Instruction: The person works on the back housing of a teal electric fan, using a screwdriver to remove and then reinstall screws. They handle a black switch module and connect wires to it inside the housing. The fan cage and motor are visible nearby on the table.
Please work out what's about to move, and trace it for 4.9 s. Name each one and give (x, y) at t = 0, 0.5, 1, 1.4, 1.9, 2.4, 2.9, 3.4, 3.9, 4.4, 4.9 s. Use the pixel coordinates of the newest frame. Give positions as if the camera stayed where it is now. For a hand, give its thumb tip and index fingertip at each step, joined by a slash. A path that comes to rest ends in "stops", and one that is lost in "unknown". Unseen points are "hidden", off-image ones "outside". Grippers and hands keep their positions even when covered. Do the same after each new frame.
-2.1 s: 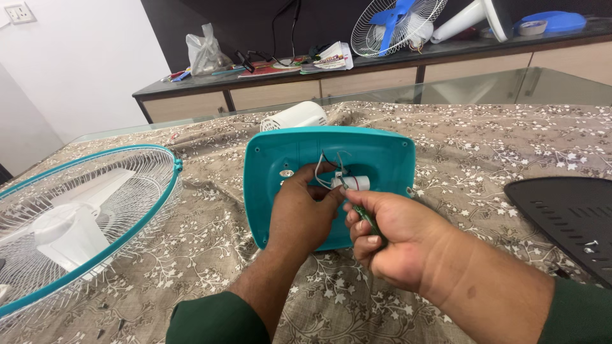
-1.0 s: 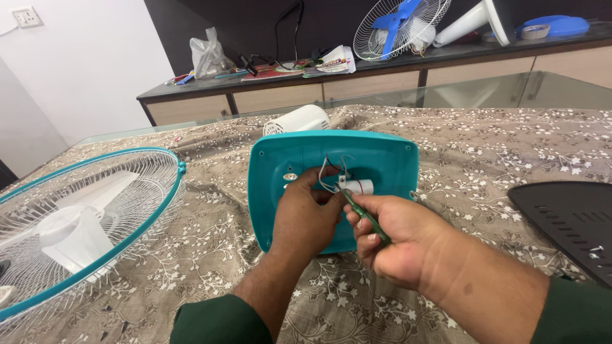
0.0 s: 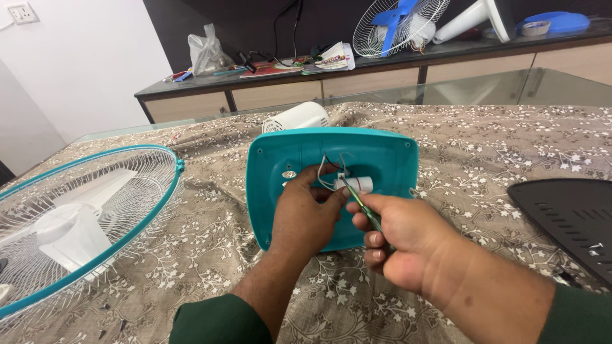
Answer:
green screwdriver: (364, 208) (367, 215) (365, 215) (363, 214) (361, 221) (411, 248) (401, 260) (383, 209) (378, 204) (361, 192) (367, 208)
left hand: (348, 192)/(336, 168) (346, 193)/(336, 169) (347, 193)/(337, 169) (346, 191)/(335, 168) (344, 193)/(338, 169) (345, 210)/(305, 177) (316, 251)/(305, 239) (338, 196)/(295, 113) (337, 192)/(297, 130) (338, 185)/(302, 132) (338, 183)/(301, 133)
right hand: (364, 196)/(356, 208) (359, 193)/(352, 201) (354, 192)/(347, 198) (357, 180)/(350, 199) (355, 189)/(341, 197) (394, 220)/(377, 232) (398, 270)/(390, 248) (369, 208)/(365, 188) (373, 207)/(363, 193) (366, 200)/(370, 197) (370, 197)/(368, 201)

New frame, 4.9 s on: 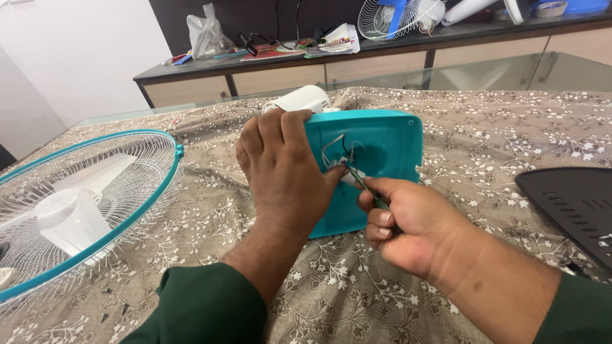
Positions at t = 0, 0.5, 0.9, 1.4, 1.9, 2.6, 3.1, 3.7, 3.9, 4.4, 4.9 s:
green screwdriver: (371, 192) (396, 216) (512, 225) (478, 212) (561, 223) stops
white cylindrical capacitor: (352, 178) (355, 174) (393, 177) stops
left hand: (341, 167)/(303, 114) (344, 176)/(305, 107) (284, 240)/(259, 213) (258, 340)/(229, 293) outside/(205, 306) (100, 319)/(90, 315) (82, 325)/(76, 303) (87, 309)/(86, 304) (83, 308)/(83, 310) (93, 318)/(92, 315) (110, 307)/(109, 312)
right hand: (373, 181)/(371, 186) (384, 207)/(385, 218) (488, 230)/(469, 200) (473, 234)/(477, 215) (374, 303)/(367, 264) outside/(192, 322) (114, 316)/(110, 295) (109, 315)/(118, 306) (109, 314)/(119, 305) (110, 309)/(121, 299) (138, 308)/(150, 298)

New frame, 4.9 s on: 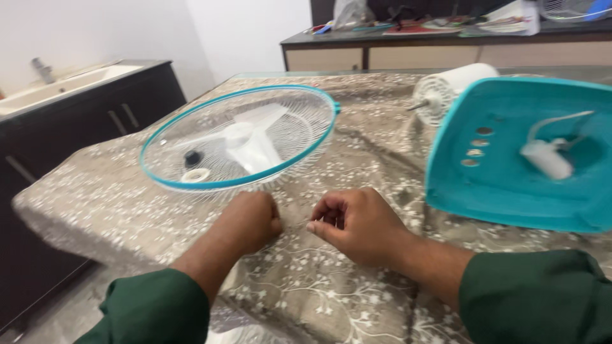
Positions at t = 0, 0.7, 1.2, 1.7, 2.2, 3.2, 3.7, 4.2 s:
left hand: (274, 223)/(271, 227) (374, 196)/(371, 206) (592, 271)/outside outside outside outside outside outside
right hand: (313, 228)/(319, 224) (562, 269)/(558, 276) outside outside outside outside outside outside

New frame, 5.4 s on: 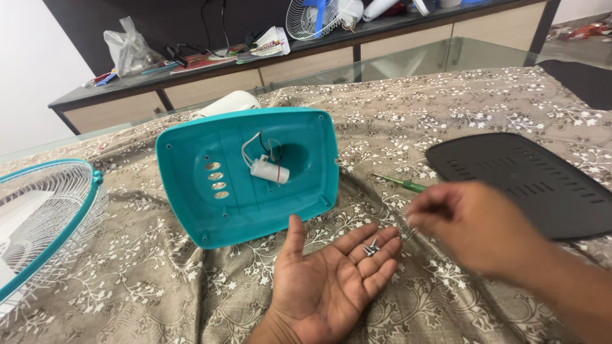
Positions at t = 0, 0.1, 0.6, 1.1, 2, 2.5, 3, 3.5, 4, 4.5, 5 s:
bunch of small metal screws: (370, 249) (373, 250) (369, 248) (371, 250) (366, 249) (363, 249) (354, 239) (353, 238) (352, 239) (327, 236) (221, 286)
small silver screw: hidden hidden (377, 246) (375, 259) (373, 262) (372, 264) (362, 258) (363, 257) (380, 250) (395, 243) (301, 269)
left hand: (291, 214)/(380, 227) (288, 213)/(383, 227) (285, 215)/(377, 225) (284, 214)/(377, 227) (277, 218)/(370, 226) (282, 216)/(369, 221) (279, 215)/(358, 213) (274, 216)/(360, 212) (269, 218)/(359, 211) (248, 217)/(335, 202) (144, 267)/(242, 240)
right hand: (409, 221)/(413, 222) (390, 241)/(388, 239) (389, 245)/(392, 237) (383, 253)/(387, 244) (360, 262)/(365, 251) (365, 230)/(363, 232) (390, 220)/(384, 228) (368, 256)/(370, 247) (370, 268)/(374, 260) (393, 220)/(369, 226) (330, 196)/(262, 251)

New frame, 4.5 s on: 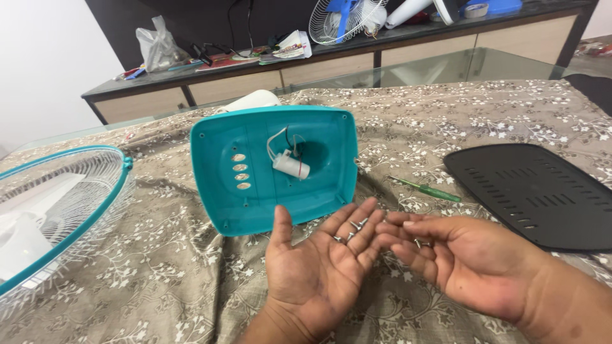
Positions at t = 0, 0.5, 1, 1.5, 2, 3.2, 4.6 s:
black switch module with white buttons: (505, 251) (505, 251) hidden hidden hidden (475, 253) (244, 222)
bunch of small metal screws: (355, 229) (260, 264) (180, 296) hidden hidden (96, 309) (96, 309)
small silver screw: (418, 245) (321, 262) (231, 285) (176, 290) (191, 288) hidden hidden
left hand: (277, 207)/(361, 200) (181, 245)/(270, 229) (62, 303)/(182, 262) (30, 274)/(64, 255) (151, 295)/(119, 269) (320, 279)/(312, 244) (212, 203)/(249, 228)
right hand: (418, 220)/(392, 225) (360, 190)/(293, 237) (269, 199)/(199, 257) (200, 207)/(149, 268) (216, 212)/(168, 266) (467, 251)/(502, 248) (269, 236)/(274, 228)

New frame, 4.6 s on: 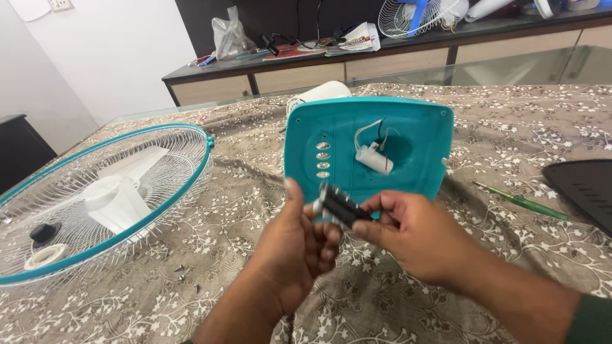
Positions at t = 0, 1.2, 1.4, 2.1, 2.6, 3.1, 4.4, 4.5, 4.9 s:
black switch module with white buttons: (340, 207) (323, 159) (323, 159) (321, 160) (320, 162) (321, 163) (315, 164) stops
left hand: (295, 185)/(329, 215) (318, 157)/(299, 147) (320, 161)/(299, 145) (323, 188)/(291, 150) (322, 186)/(292, 151) (314, 199)/(282, 148) (317, 152)/(306, 139) (316, 153)/(305, 141) (314, 150)/(304, 136)
right hand: (351, 226)/(352, 219) (314, 177)/(329, 184) (312, 183)/(335, 181) (318, 156)/(331, 139) (314, 149)/(325, 140) (332, 181)/(340, 158) (316, 169)/(323, 139) stops

